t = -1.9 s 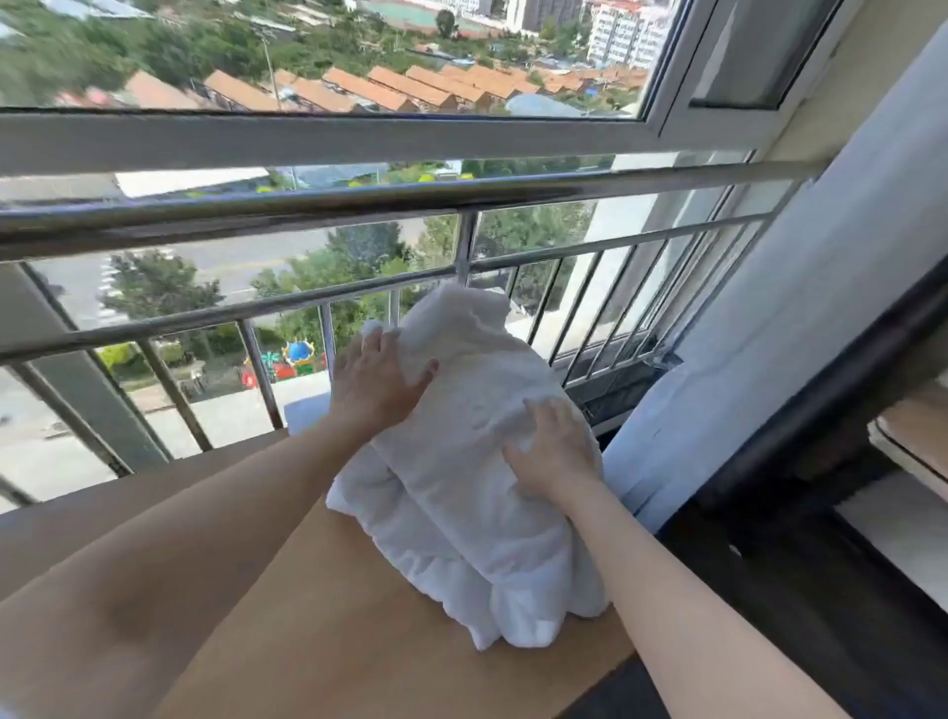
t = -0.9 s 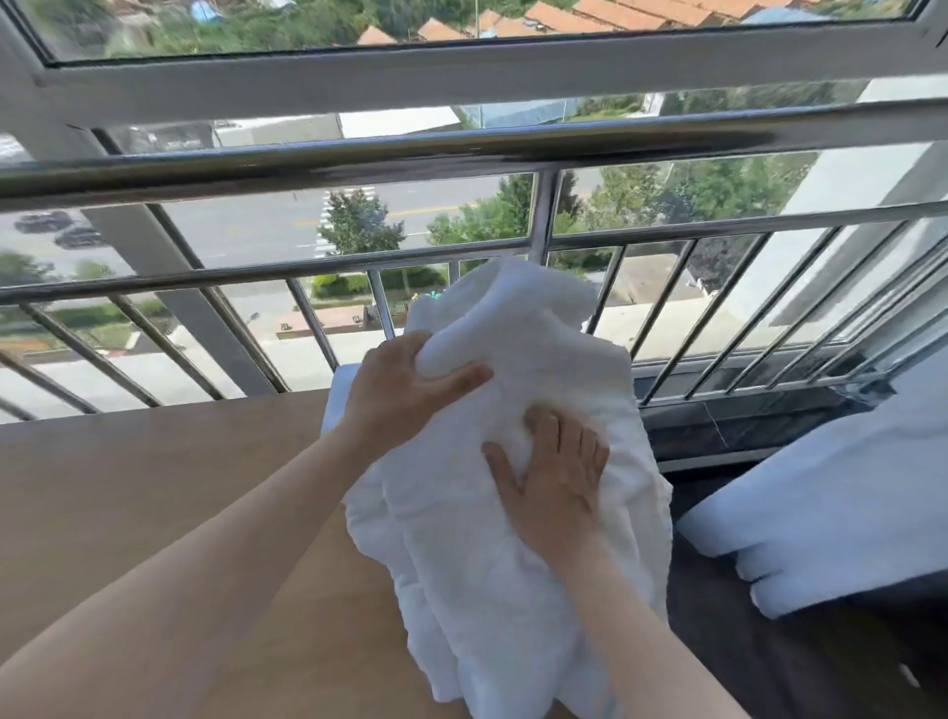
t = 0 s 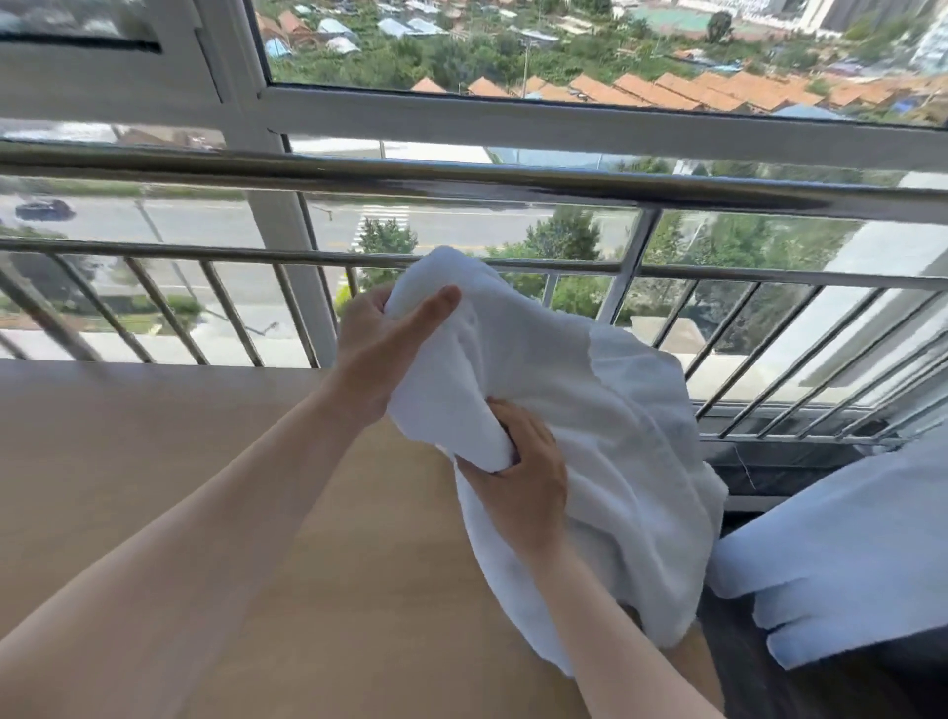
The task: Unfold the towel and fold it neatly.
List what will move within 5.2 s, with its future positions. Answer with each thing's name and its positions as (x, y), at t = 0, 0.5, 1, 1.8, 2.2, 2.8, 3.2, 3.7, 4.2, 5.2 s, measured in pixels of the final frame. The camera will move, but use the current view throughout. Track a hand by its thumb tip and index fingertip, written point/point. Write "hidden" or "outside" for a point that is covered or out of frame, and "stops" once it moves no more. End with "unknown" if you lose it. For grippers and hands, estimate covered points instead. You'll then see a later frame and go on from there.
white hotel towel: (548, 430) (188, 544) outside outside outside outside outside outside outside outside
left hand: (458, 292)/(439, 314) (37, 342)/(64, 367) outside outside outside outside outside outside outside outside
right hand: (461, 454)/(479, 418) (141, 523)/(172, 491) outside outside outside outside outside outside outside outside

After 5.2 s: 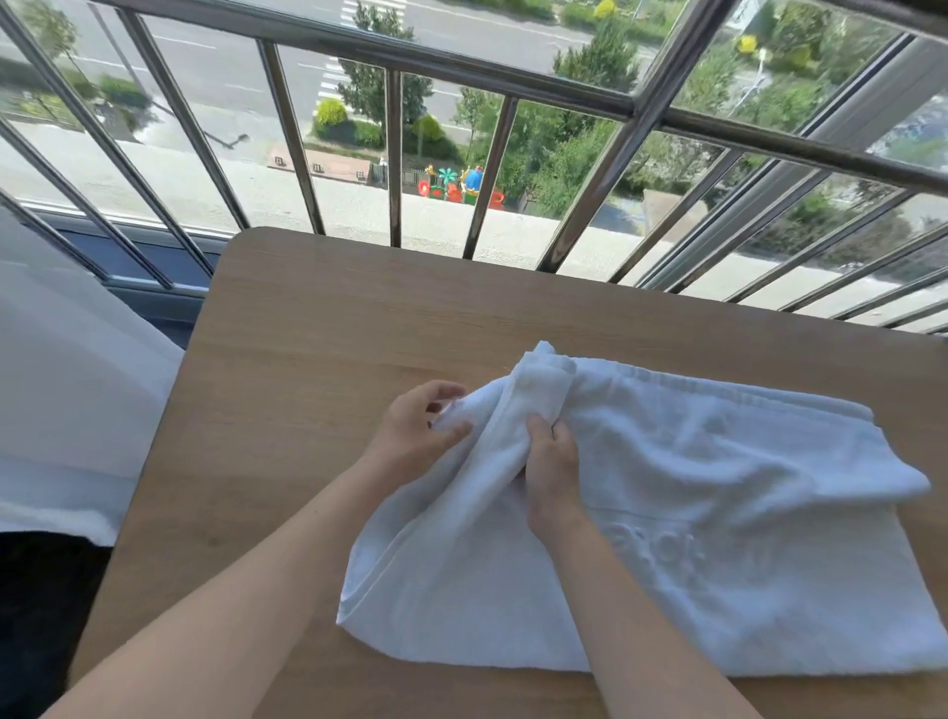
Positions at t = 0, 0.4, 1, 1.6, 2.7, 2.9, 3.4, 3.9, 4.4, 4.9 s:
white hotel towel: (652, 511) (658, 517) (662, 517) (637, 502) (632, 513) (627, 505) (624, 502) (621, 504) (621, 521) (639, 532)
left hand: (470, 424)/(467, 396) (502, 444)/(485, 437) (496, 401)/(459, 386) (421, 344)/(431, 332) (419, 370)/(409, 364) (406, 329)/(401, 328) (412, 322)/(404, 311) (404, 486)/(380, 465) (402, 569)/(367, 536) (371, 575)/(336, 620)
right hand: (526, 418)/(512, 421) (580, 462)/(575, 457) (588, 462)/(578, 455) (484, 401)/(465, 391) (428, 478)/(431, 421) (426, 479)/(423, 428) (394, 464)/(392, 414) (420, 472)/(438, 416) (441, 563)/(445, 498) (453, 579)/(454, 513)

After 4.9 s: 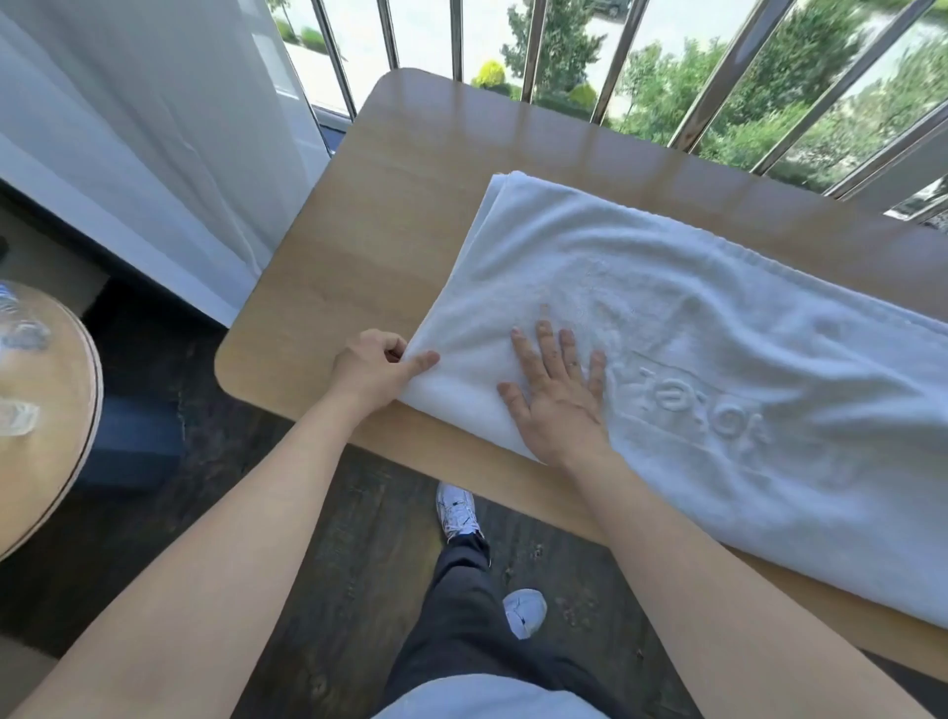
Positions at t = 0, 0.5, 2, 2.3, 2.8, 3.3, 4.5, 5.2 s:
white hotel towel: (704, 371) (726, 377) (798, 379) (834, 381) (832, 384) (829, 396) (789, 359) (759, 359)
left hand: (438, 349)/(403, 371) (475, 348)/(452, 311) outside outside outside outside/(924, 322) (932, 501)/(941, 452) (844, 425)/(851, 370)
right hand: (507, 376)/(521, 324) (541, 375)/(562, 327) outside outside outside outside outside (923, 401)/(947, 364)

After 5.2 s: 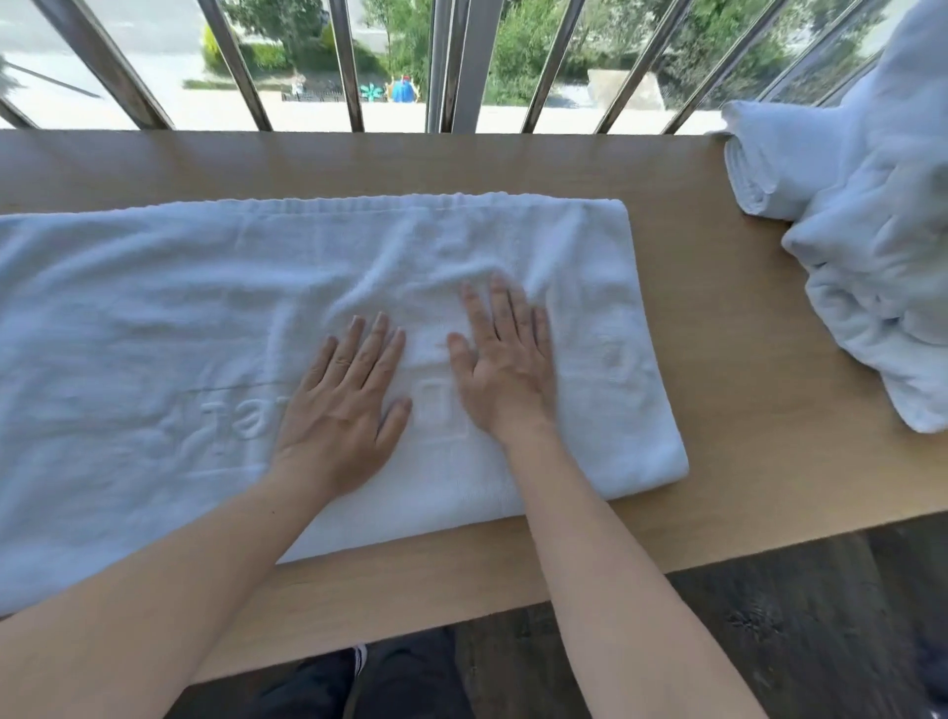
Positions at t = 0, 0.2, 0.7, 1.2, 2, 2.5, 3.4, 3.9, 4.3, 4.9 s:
white hotel towel: (267, 371) (282, 363) (290, 368) (304, 359) (297, 388) (318, 373) (321, 363) (321, 366) (311, 373) (300, 384)
left hand: (399, 394)/(390, 330) (402, 393)/(399, 333) (403, 405)/(405, 340) (408, 395)/(433, 348) (339, 446)/(336, 384) (199, 434)/(215, 377) (87, 282)/(54, 221) (34, 276)/outside (156, 498)/(140, 423) (173, 414)/(187, 349)
right hand: (459, 334)/(474, 283) (548, 279)/(576, 240) (551, 255)/(574, 218) (499, 376)/(526, 325) (465, 375)/(514, 325) (245, 390)/(271, 333) (235, 393)/(274, 329) (234, 392)/(274, 330) (229, 388)/(272, 330) (250, 403)/(284, 337)

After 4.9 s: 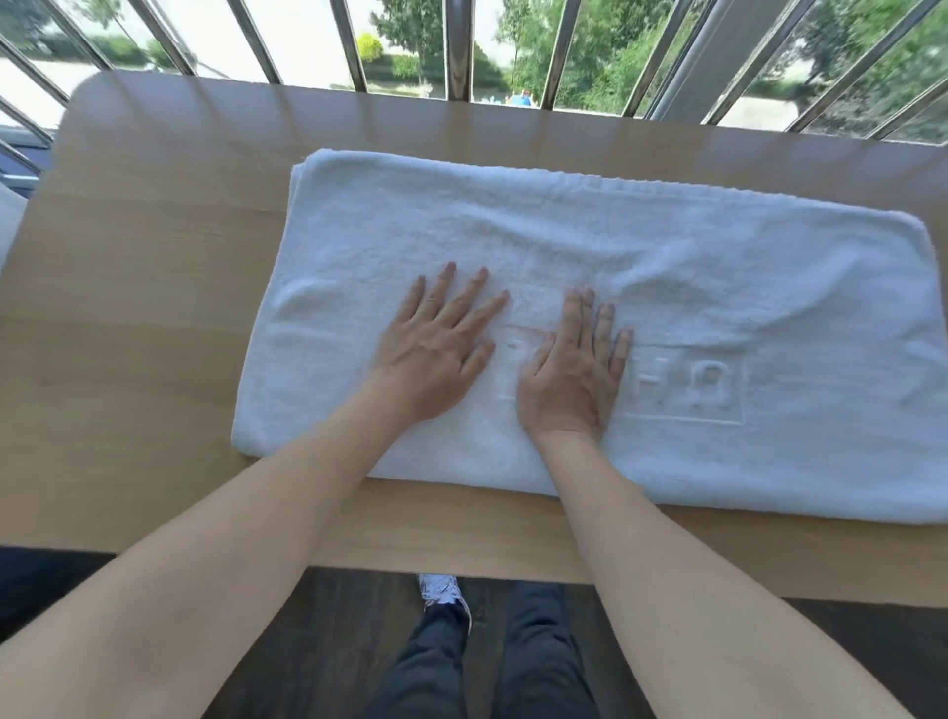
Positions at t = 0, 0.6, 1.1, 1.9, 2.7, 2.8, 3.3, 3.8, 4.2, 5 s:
white hotel towel: (600, 334) (588, 330) (574, 327) (574, 329) (614, 342) (617, 337) (605, 334) (574, 339) (652, 331) (746, 312)
left hand: (489, 340)/(501, 287) (577, 251)/(611, 227) (632, 273)/(679, 276) (603, 237)/(632, 210) (402, 238)/(376, 189) (383, 211)/(343, 167) (555, 371)/(539, 310) (841, 392)/(824, 331) outside/(939, 252) (891, 177)/(854, 192)
right hand: (555, 342)/(580, 290) (552, 337)/(577, 294) (545, 337)/(574, 297) (553, 337)/(576, 294) (550, 346)/(571, 301) (551, 344)/(572, 299) (575, 356)/(574, 310) (905, 404)/(922, 373) outside (840, 337)/(845, 351)

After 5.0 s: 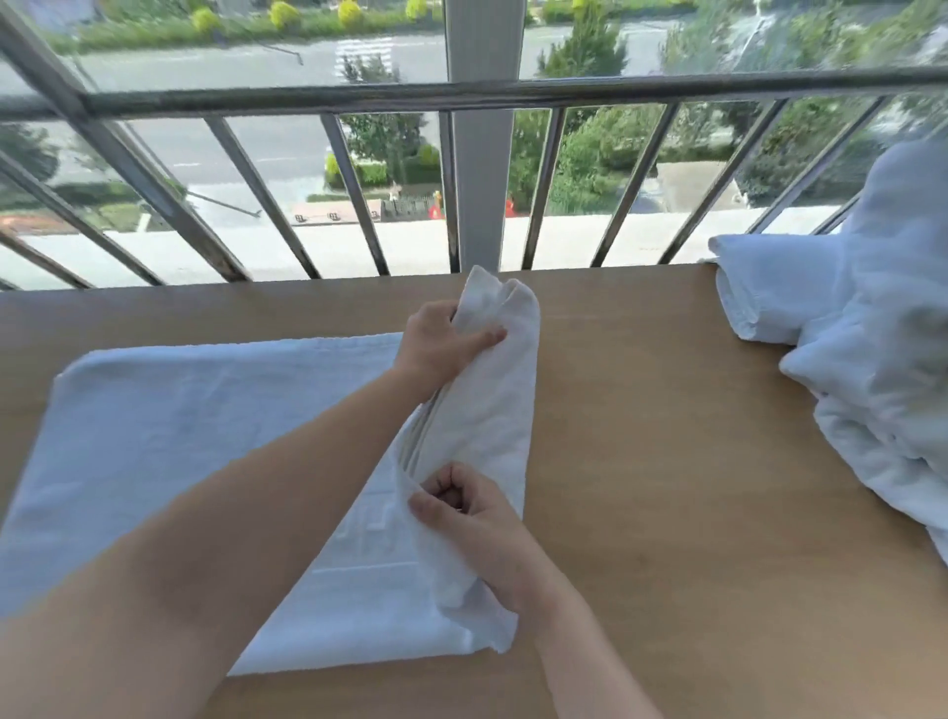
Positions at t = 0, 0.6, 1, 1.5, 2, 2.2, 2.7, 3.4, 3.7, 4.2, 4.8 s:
white hotel towel: (341, 482) (29, 516) (108, 506) (136, 501) (119, 503) (118, 505) (121, 499) (146, 490) (188, 473) (196, 465) (219, 436)
left hand: (506, 328)/(472, 347) outside/(5, 347) (34, 402)/(12, 379) (29, 384)/(16, 388) outside/(10, 418) (3, 455)/(23, 458) (15, 509)/outside (119, 563)/(88, 499) (137, 468)/(132, 401) (197, 482)/(194, 423) (225, 490)/(213, 422)
right hand: (411, 498)/(427, 507) outside outside (49, 501)/(39, 505) (154, 492)/(195, 434) (156, 489)/(193, 433) (193, 483)/(232, 431) (232, 482)/(256, 431) (231, 525)/(271, 521) (226, 477)/(229, 505) (254, 408)/(249, 363)

